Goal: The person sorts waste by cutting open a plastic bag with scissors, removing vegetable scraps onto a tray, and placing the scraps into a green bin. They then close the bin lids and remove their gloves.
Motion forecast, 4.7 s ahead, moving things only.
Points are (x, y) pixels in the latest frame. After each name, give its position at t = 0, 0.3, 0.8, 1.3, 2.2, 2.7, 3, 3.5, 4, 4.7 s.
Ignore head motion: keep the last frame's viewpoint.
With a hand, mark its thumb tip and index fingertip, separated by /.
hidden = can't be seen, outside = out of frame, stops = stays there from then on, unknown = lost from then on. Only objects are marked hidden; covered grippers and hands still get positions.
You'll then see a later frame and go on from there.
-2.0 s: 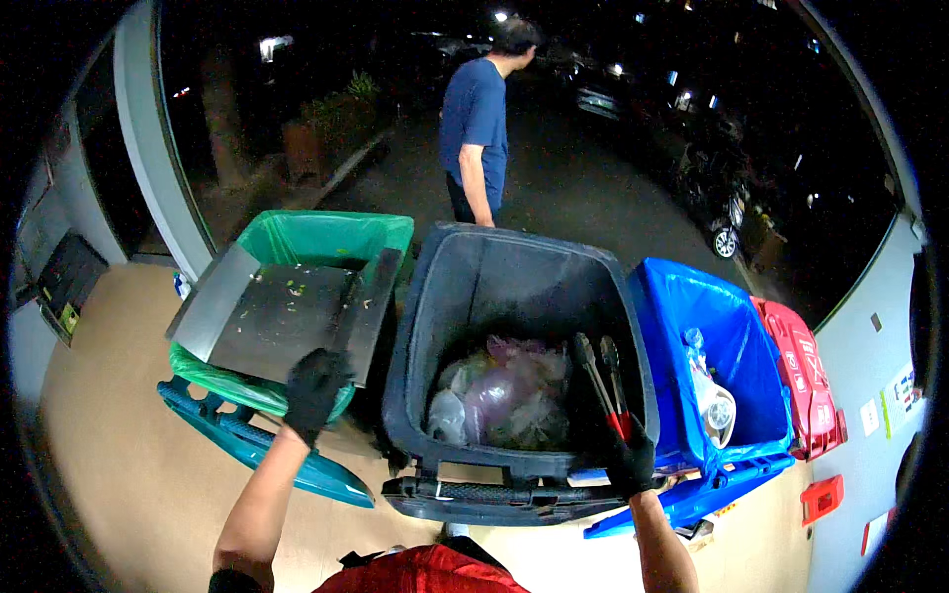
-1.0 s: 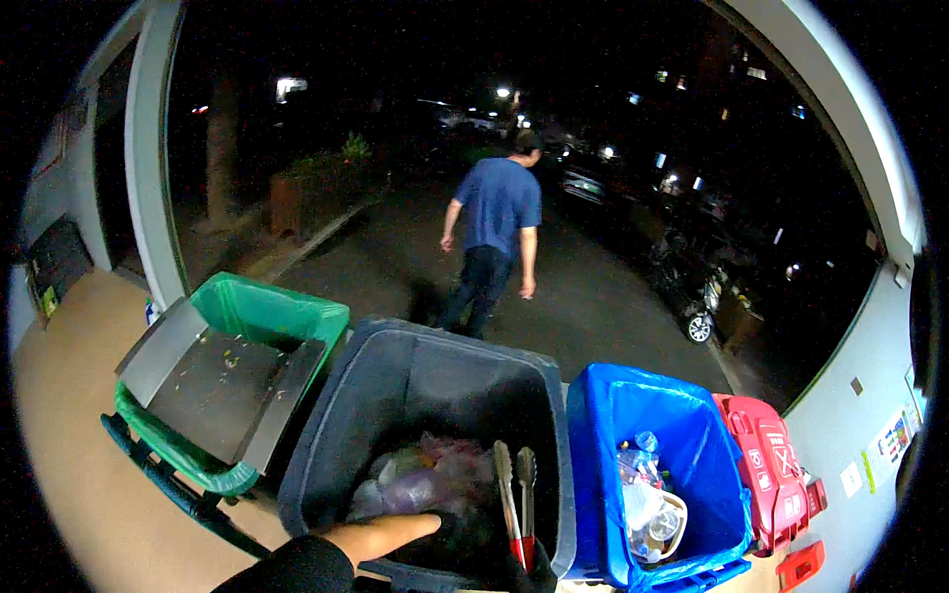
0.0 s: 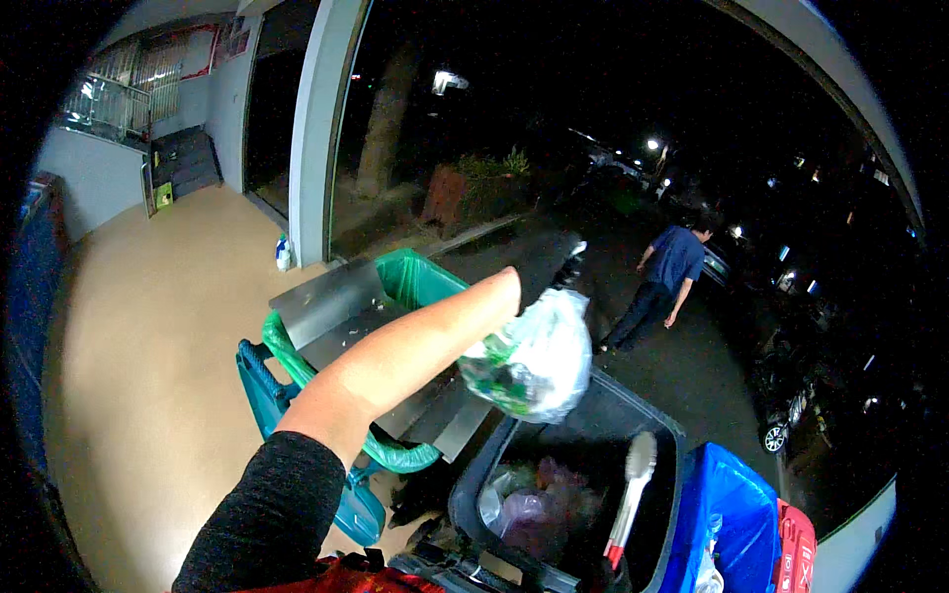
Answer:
metal tongs with red handles: (627, 507) (540, 475) (448, 411) (456, 399) (451, 383) (401, 363) (403, 366) (401, 374) (401, 376) (417, 356)
white plastic bag with green print: (531, 360) (445, 342) (411, 343) (410, 340) (400, 336) (390, 334) (395, 336) (404, 341) stops
left hand: (580, 238)/(581, 259) (481, 231)/(480, 244) (379, 304)/(385, 311) (372, 357)/(371, 349) (369, 310)/(367, 315) (387, 301)/(395, 308) (392, 315)/(402, 308) (408, 325)/(399, 320) (384, 336)/(378, 336) (385, 329)/(386, 327)
right hand: (608, 560)/(607, 552) (530, 531)/(544, 516) (458, 454)/(476, 433) (469, 445)/(484, 426) (459, 431)/(474, 404) (410, 414)/(426, 390) (412, 416)/(424, 394) (407, 423)/(423, 399) (405, 423)/(423, 404) (418, 404)/(436, 386)

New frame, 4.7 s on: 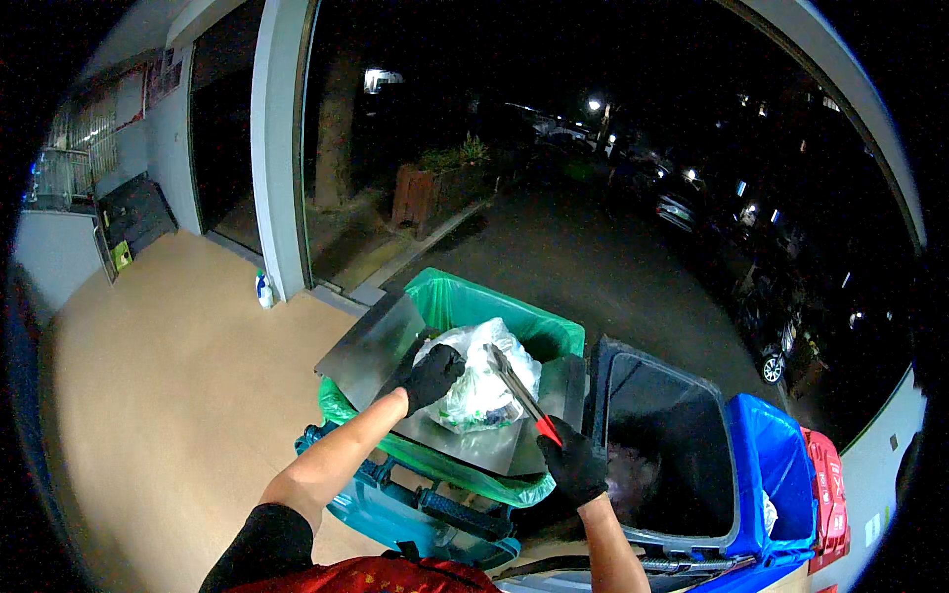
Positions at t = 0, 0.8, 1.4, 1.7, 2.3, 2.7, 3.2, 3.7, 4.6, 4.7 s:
metal tongs with red handles: (523, 394) (521, 393) (523, 413) (526, 406) (510, 409) (530, 421) (523, 414) (528, 428) (528, 418) (530, 419)
left hand: (460, 368)/(456, 365) (457, 361)/(464, 354) (439, 392)/(446, 388) (436, 380)/(447, 377) (437, 367)/(447, 368) (407, 387)/(413, 371) (440, 366)/(441, 360) (448, 366)/(445, 363) (469, 377)/(462, 367) (471, 374)/(462, 362)
right hand: (541, 441)/(551, 419) (535, 437)/(543, 421) (550, 462)/(559, 437) (556, 457)/(565, 432) (540, 456)/(546, 432) (554, 462)/(568, 429) (551, 460)/(556, 435) (551, 465)/(565, 433) (540, 458)/(551, 433) (543, 460)/(554, 434)

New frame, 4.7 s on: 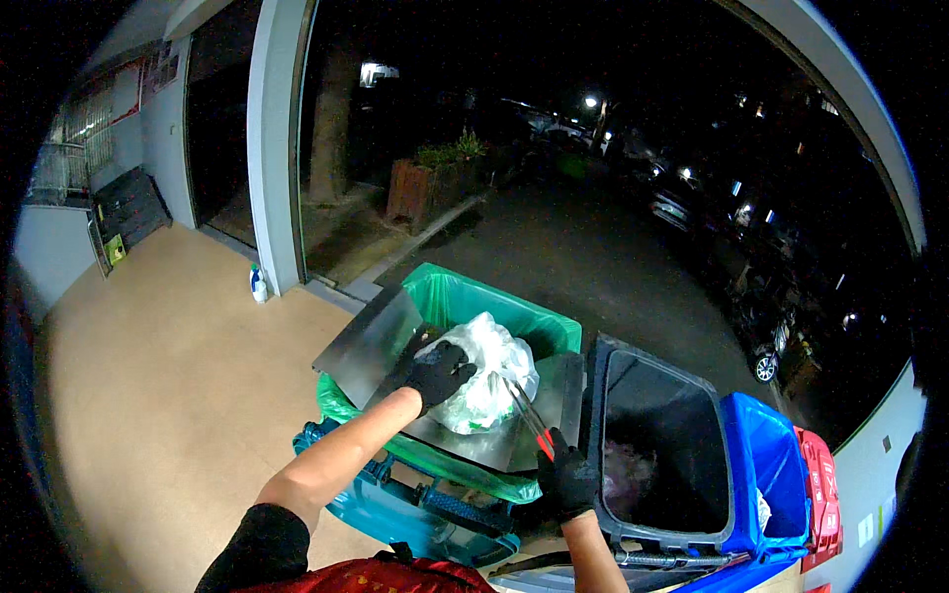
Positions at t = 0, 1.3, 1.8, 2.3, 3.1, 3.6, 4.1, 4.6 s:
metal tongs with red handles: (529, 415) (535, 407) (531, 401) (534, 413) (532, 382) (550, 394) (544, 393) (551, 422)
left hand: (472, 370)/(461, 358) (471, 327)/(460, 318) (456, 375)/(463, 355) (468, 371)/(466, 353) (461, 375)/(457, 370) (462, 369)/(462, 345) (488, 372)/(484, 354) (476, 356)/(472, 348)
right hand: (542, 456)/(554, 431) (550, 450)/(563, 424) (548, 448)/(558, 424) (549, 461)/(562, 431) (535, 416)/(546, 398) (557, 437)/(580, 400) (565, 441)/(573, 414) (567, 464)/(583, 437)

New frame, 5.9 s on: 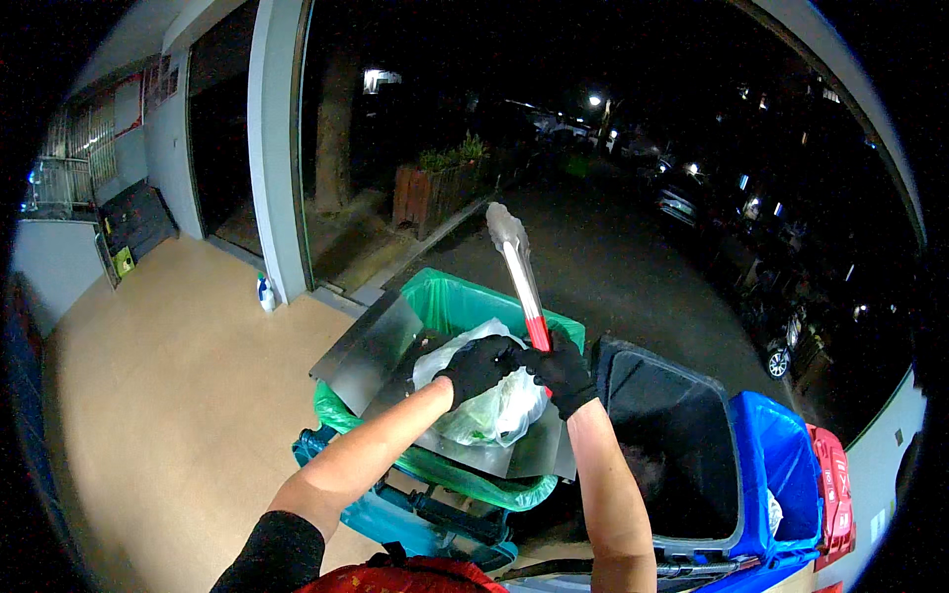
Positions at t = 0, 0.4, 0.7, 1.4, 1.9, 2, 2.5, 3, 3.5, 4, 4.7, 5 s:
metal tongs with red handles: (522, 282) (532, 301) (526, 299) (558, 303) (552, 306) (561, 310) (582, 318) (574, 311) (573, 372) (519, 418) (565, 328) (543, 334)
white plastic bag with green print: (483, 393) (477, 390) (479, 398) (485, 395) (477, 392) (480, 393) (485, 396) (483, 392) (482, 390) (477, 393) (469, 418) (472, 414)
small clear bag of vegetable scraps: hidden hidden hidden hidden hidden hidden hidden hidden (479, 380) (465, 398) (489, 323) (471, 324)
left hand: (509, 364)/(512, 359) (501, 356)/(506, 353) (505, 369)/(508, 371) (510, 375)/(512, 360) (516, 367)/(514, 360) (519, 370)/(515, 357) (496, 389)/(495, 372) (452, 366)/(458, 340) (394, 356)/(400, 337) (396, 369)/(402, 344) (412, 380)/(420, 347) (417, 376)/(425, 345)
right hand: (518, 356)/(527, 347) (518, 366)/(531, 358) (523, 361)/(541, 345) (535, 373)/(548, 364) (519, 375)/(534, 365) (528, 372)/(542, 367) (541, 377)/(554, 362) (553, 364)/(566, 359) (591, 441)/(597, 428) (538, 461)/(547, 459) (589, 392)/(577, 397) (559, 382)/(552, 388)

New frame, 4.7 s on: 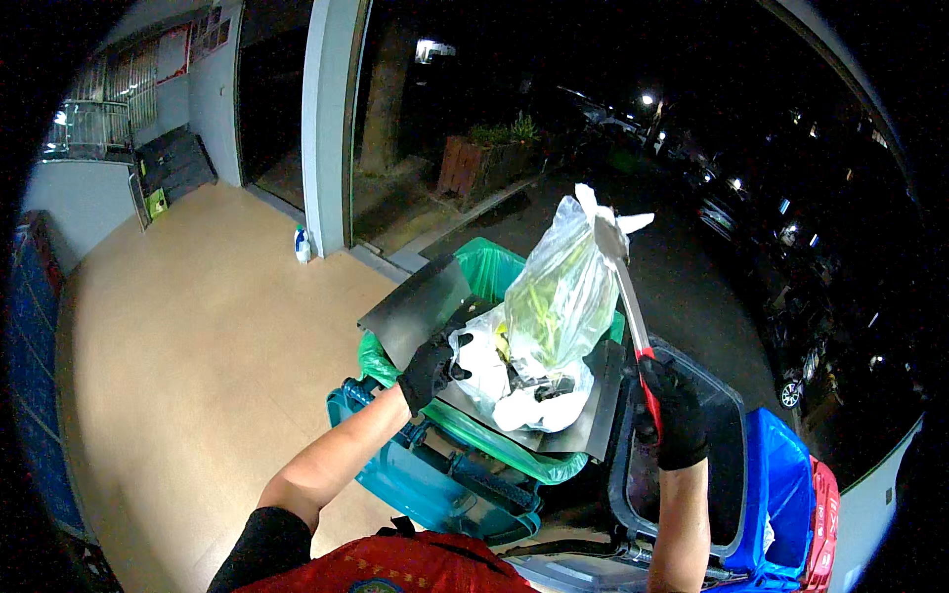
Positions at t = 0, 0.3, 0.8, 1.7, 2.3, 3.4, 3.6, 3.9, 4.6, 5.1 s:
metal tongs with red handles: (630, 308) (608, 312) (562, 255) (556, 373) (593, 339) (719, 227) (723, 209) (733, 180) (734, 154) (640, 268)
white plastic bag with green print: (516, 385) (518, 383) (519, 370) stops
small clear bag of vegetable scraps: (560, 294) (539, 292) (501, 245) (467, 296) stops
long yellow peel strip: (501, 341) (501, 341) (501, 341) (501, 341) (545, 329) (658, 222) (665, 208) (670, 192) (684, 171) (595, 281)
left hand: (467, 341)/(477, 310) (471, 337)/(481, 309) (486, 386)/(497, 365) (478, 360)/(477, 321) (471, 326)/(481, 316) (466, 338)/(475, 326) (456, 343)/(469, 334) (455, 353)/(464, 338) (453, 373)/(454, 347) (452, 338)/(468, 333)
right hand: (645, 371)/(632, 375) (618, 358)/(608, 364) (574, 296)/(564, 306) (577, 408)/(595, 398) (613, 383)/(624, 355) (712, 268)/(712, 276) (718, 246)/(717, 258) (727, 215)/(727, 227) (726, 187)/(724, 205) (658, 296)/(675, 284)

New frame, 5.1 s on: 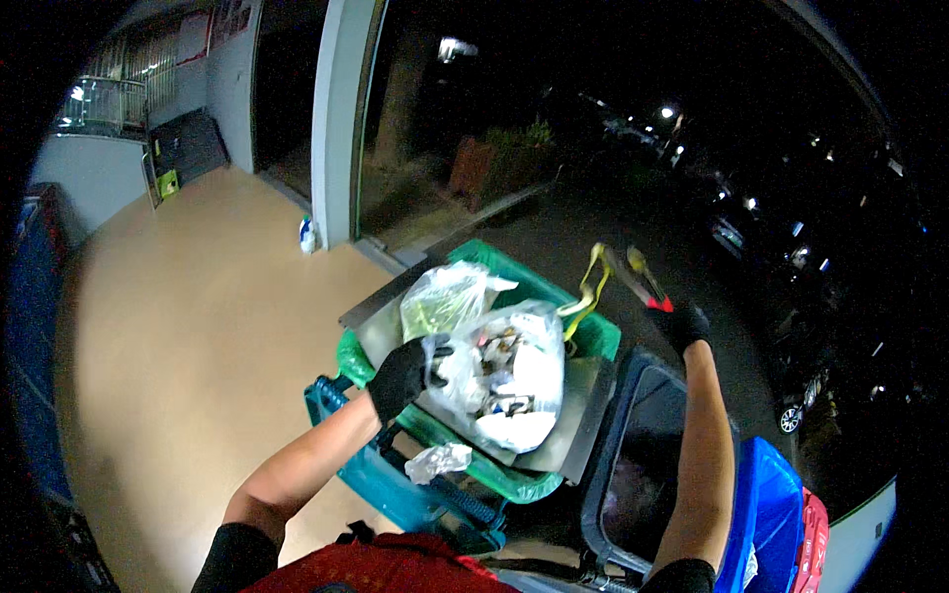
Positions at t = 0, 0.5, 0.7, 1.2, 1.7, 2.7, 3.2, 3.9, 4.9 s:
metal tongs with red handles: (638, 282) (569, 485) (509, 477) (561, 403) (697, 438) (678, 468) (506, 344) (500, 458) (589, 394)
white plastic bag with green print: (503, 375) (506, 372) (503, 374) (530, 359) (639, 383) (624, 460) (624, 460) (624, 460) hidden
small clear bag of vegetable scraps: (446, 298) (446, 298) (446, 298) (446, 298) (446, 298) (446, 298) (446, 298) (477, 377) (495, 351)
left hand: (429, 343)/(448, 338) (440, 337)/(456, 326) (446, 342)/(460, 324) (535, 284)/(544, 286) (754, 242)/(757, 257) (502, 470)/(522, 465) (378, 442)/(399, 431) (483, 358)/(501, 358) (436, 301)/(441, 284)
right hand: (654, 313)/(674, 302) (629, 490)/(633, 455) (558, 506)/(559, 479) (570, 444)/(599, 426) (693, 479)/(713, 459) (677, 503)/(692, 497) (511, 388)/(530, 373) (522, 497)/(533, 468) (587, 441)/(606, 432)

